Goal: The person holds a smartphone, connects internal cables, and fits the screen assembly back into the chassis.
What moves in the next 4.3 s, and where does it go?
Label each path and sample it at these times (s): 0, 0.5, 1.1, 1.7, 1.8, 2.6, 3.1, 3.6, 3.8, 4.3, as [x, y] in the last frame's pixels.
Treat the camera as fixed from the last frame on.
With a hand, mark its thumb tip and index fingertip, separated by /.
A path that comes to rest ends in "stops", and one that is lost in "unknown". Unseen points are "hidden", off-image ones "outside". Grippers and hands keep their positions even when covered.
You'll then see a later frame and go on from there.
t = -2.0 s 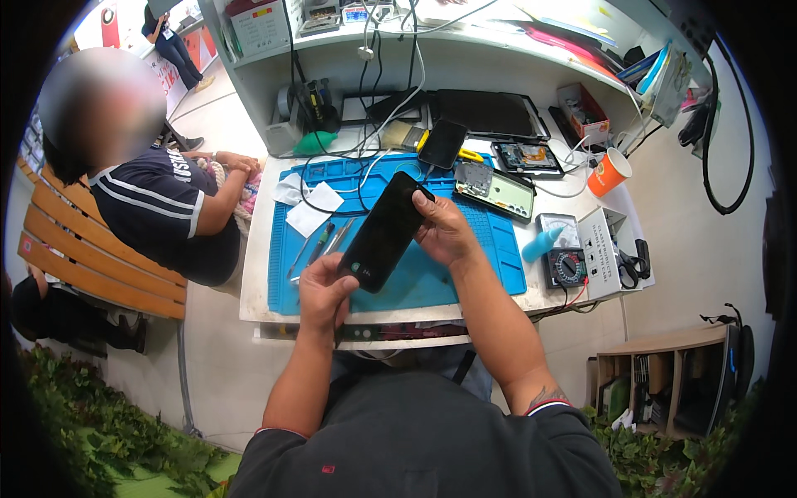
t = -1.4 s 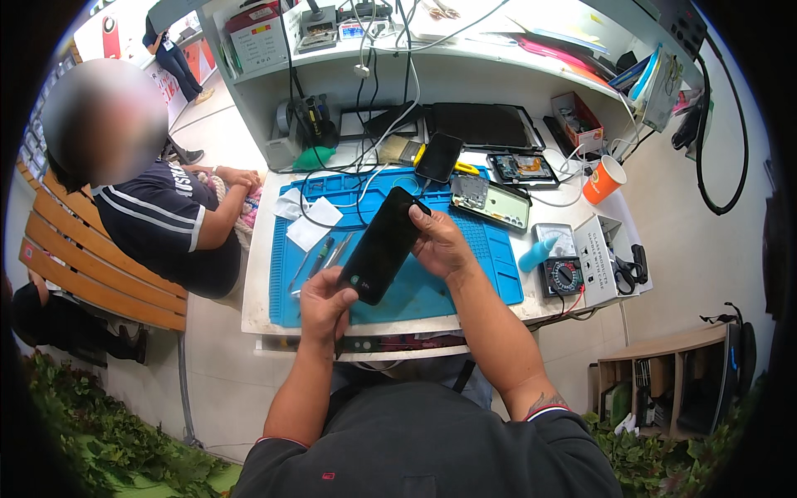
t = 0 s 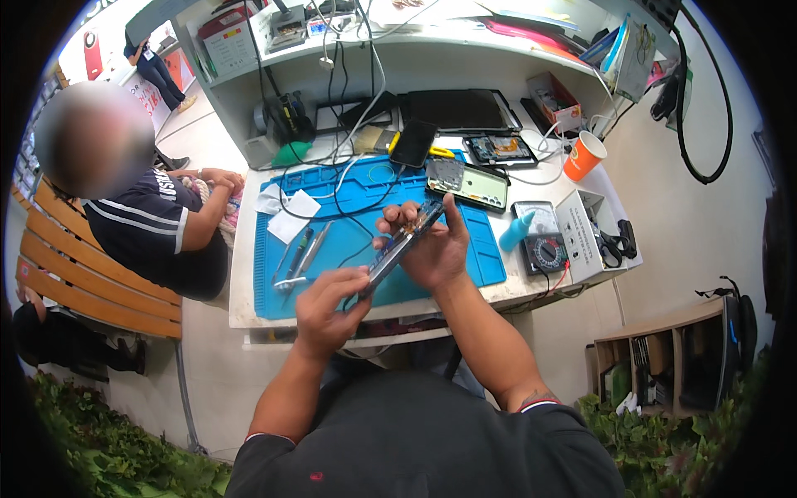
black smartphone with open back: [396, 250] [414, 246] [411, 249] [428, 241] [423, 246] [424, 250] [424, 250] [429, 256] [420, 260] [407, 255]
black charging cable: [352, 220] [361, 236] [361, 247] [350, 248] [305, 247] [325, 221] [338, 220] [349, 215] [350, 214] [359, 212]
light blue screwdriver: [299, 281] [299, 281] [299, 281] [299, 281] [299, 281] [326, 270] [334, 249] [328, 187] [333, 186] [338, 200]
white paper sheet: [294, 217] [294, 217] [294, 217] [294, 217] [294, 217] [294, 217] [293, 213] [290, 227] [289, 232] [293, 224]
left hand: [367, 290]/[363, 281] [381, 294]/[385, 282] [371, 294]/[367, 285] [311, 246]/[306, 240] [272, 198]/[269, 191] [316, 276]/[306, 246] [317, 254]/[317, 218] [305, 205]/[309, 172] [312, 196]/[316, 159] [366, 257]/[367, 238]
right hand: [462, 194]/[409, 212] [403, 247]/[398, 224] [385, 283]/[387, 266] [401, 277]/[407, 255] [400, 285]/[405, 262] [405, 293]/[409, 267] [407, 295]/[408, 263] [415, 304]/[413, 269] [411, 308]/[407, 272] [400, 308]/[391, 265]

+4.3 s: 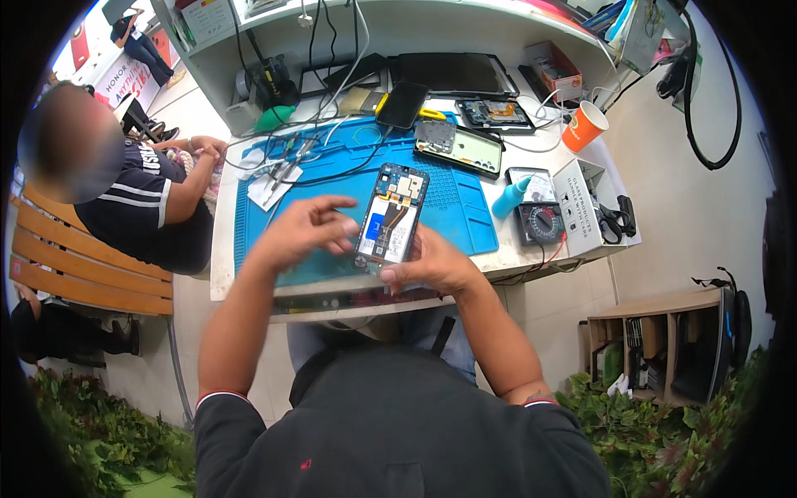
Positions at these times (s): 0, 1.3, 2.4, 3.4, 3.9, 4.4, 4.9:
black smartphone with open back: [391, 219] [385, 216] [373, 232] [370, 236] [370, 236] [369, 237] [366, 246]
left hand: [348, 221]/[351, 201] [351, 259]/[348, 229] [352, 216]/[382, 180] [355, 213]/[382, 192] [359, 214]/[385, 199] [360, 212]/[382, 191] [370, 219]/[386, 210]
right hand: [383, 275]/[375, 230] [378, 275]/[370, 224] [380, 288]/[362, 237] [378, 289]/[361, 242] [376, 290]/[362, 243] [379, 291]/[361, 244] [380, 296]/[358, 249]

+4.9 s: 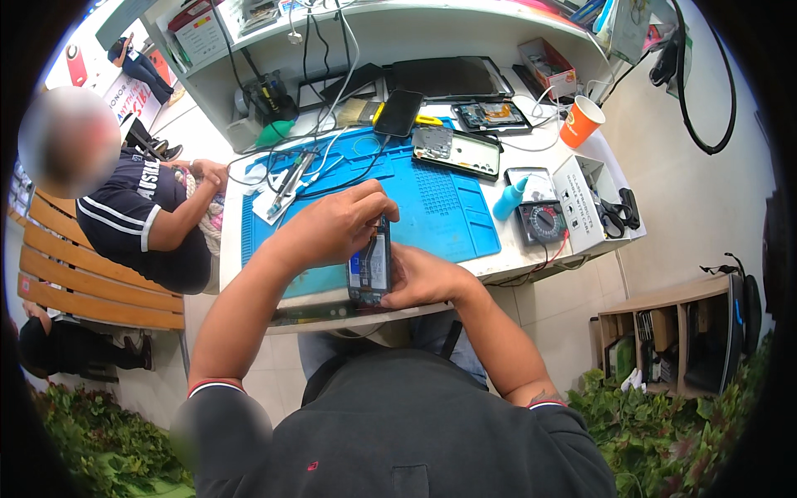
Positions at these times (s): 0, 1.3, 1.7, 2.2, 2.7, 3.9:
left hand: [372, 228]/[387, 219] [349, 217]/[368, 194] [352, 229]/[344, 194] [351, 228]/[343, 203] [351, 237]/[352, 210] [335, 220]/[328, 187]
right hand: [386, 303]/[363, 258] [388, 306]/[360, 260] [380, 299]/[365, 250] [371, 301]/[365, 250] stops

